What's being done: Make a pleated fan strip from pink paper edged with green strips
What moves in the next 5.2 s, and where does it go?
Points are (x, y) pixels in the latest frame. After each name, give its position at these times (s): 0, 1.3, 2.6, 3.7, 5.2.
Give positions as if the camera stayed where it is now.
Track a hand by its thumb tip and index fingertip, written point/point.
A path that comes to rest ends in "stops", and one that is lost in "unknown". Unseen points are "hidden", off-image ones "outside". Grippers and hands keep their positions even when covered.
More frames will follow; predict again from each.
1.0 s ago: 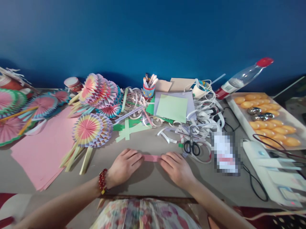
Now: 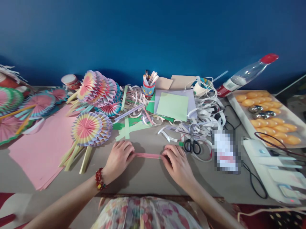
left hand: (136, 151)/(133, 154) (134, 151)/(129, 153) (132, 153)/(139, 157) (146, 183)/(151, 154) (143, 180)/(146, 149)
right hand: (164, 155)/(164, 158) (164, 155)/(166, 158) (165, 156)/(161, 156) (155, 159)/(151, 157) (156, 159)/(150, 157)

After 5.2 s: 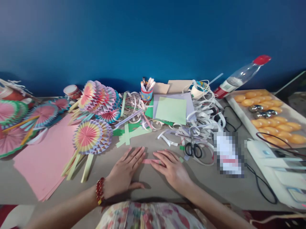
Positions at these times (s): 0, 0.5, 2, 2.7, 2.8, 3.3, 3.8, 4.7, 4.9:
pleated pink paper with green edges: (148, 162) (154, 163) (157, 163) (155, 164) (156, 163) (156, 163) (155, 163) (145, 164) (146, 165)
left hand: (145, 189)/(147, 155) (152, 199)/(155, 161) unknown
right hand: (158, 166)/(151, 163) (157, 166)/(152, 162) (169, 170)/(159, 161) (170, 171)/(161, 161) (169, 170)/(161, 160) (167, 172)/(158, 164) (167, 171)/(159, 162) (164, 162)/(161, 160) (159, 170)/(155, 155)

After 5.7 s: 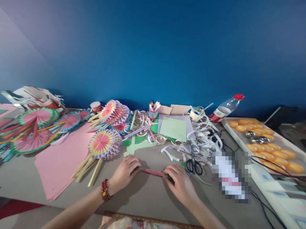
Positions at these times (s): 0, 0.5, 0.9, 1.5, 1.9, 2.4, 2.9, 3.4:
pleated pink paper with green edges: (152, 172) (152, 175) (159, 175) (161, 171) (157, 171) (159, 171) (162, 187) (161, 191)
left hand: (140, 168)/(141, 168) (139, 171)/(144, 169) (145, 168)/(144, 172) (153, 165)/(156, 168) (149, 172)/(153, 155) (138, 163)/(143, 163) (135, 176)/(139, 175) (131, 180)/(134, 179)
right hand: (167, 176)/(164, 175) (166, 175)/(167, 178) (176, 174)/(176, 180) (174, 174)/(170, 174) (178, 174)/(175, 175) (180, 176)/(177, 170) (189, 195)/(187, 195) (190, 196)/(187, 196)

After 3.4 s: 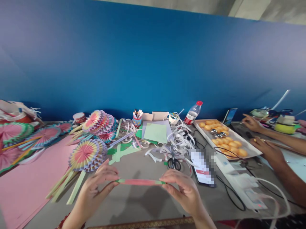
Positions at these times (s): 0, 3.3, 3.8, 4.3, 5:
pleated pink paper with green edges: (140, 183) (120, 146) stops
left hand: (114, 181)/(118, 180) (121, 165)/(123, 151) (122, 165)/(128, 163) (122, 166)/(127, 165) (121, 168)/(127, 169)

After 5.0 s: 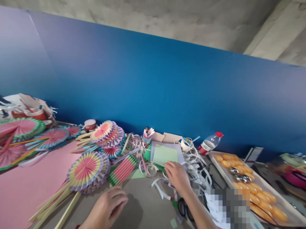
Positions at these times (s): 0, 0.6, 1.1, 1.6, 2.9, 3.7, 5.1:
flat pink paper sheet: (31, 186) (31, 186) (28, 193) (64, 170) (134, 228) outside (138, 228)
roll of white double-sided tape: hidden hidden hidden hidden (199, 221) (199, 221) (215, 215)
left hand: (124, 201)/(129, 204) (81, 184)/(87, 178) (42, 179)/(30, 176) (70, 208)/(71, 190) outside/(130, 214) outside/(129, 208) (117, 223)/(129, 209)
right hand: (167, 168)/(164, 167) (167, 173)/(166, 166) (177, 181)/(175, 172) (182, 191)/(177, 181) (158, 228)/(150, 217) (165, 228)/(157, 219) (216, 216)/(215, 218)

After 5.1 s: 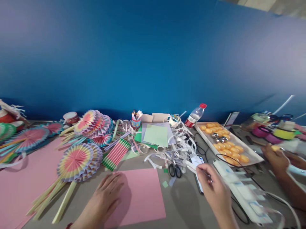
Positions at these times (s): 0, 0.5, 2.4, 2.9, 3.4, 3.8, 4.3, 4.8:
flat pink paper sheet: (136, 196) (138, 205) stops
roll of white double-sided tape: (197, 170) (141, 182) (154, 186) (155, 191) (155, 196) (155, 201) (157, 201) (163, 181)
left hand: (117, 197)/(126, 184) (131, 185)/(131, 181) (110, 191)/(111, 196) (111, 193)/(112, 197) (110, 199)/(111, 202) (106, 205)/(107, 209) (106, 203)/(105, 209) (110, 184)/(110, 187)
right hand: (197, 171)/(197, 173) (146, 189)/(145, 190) (154, 195)/(150, 195) unknown

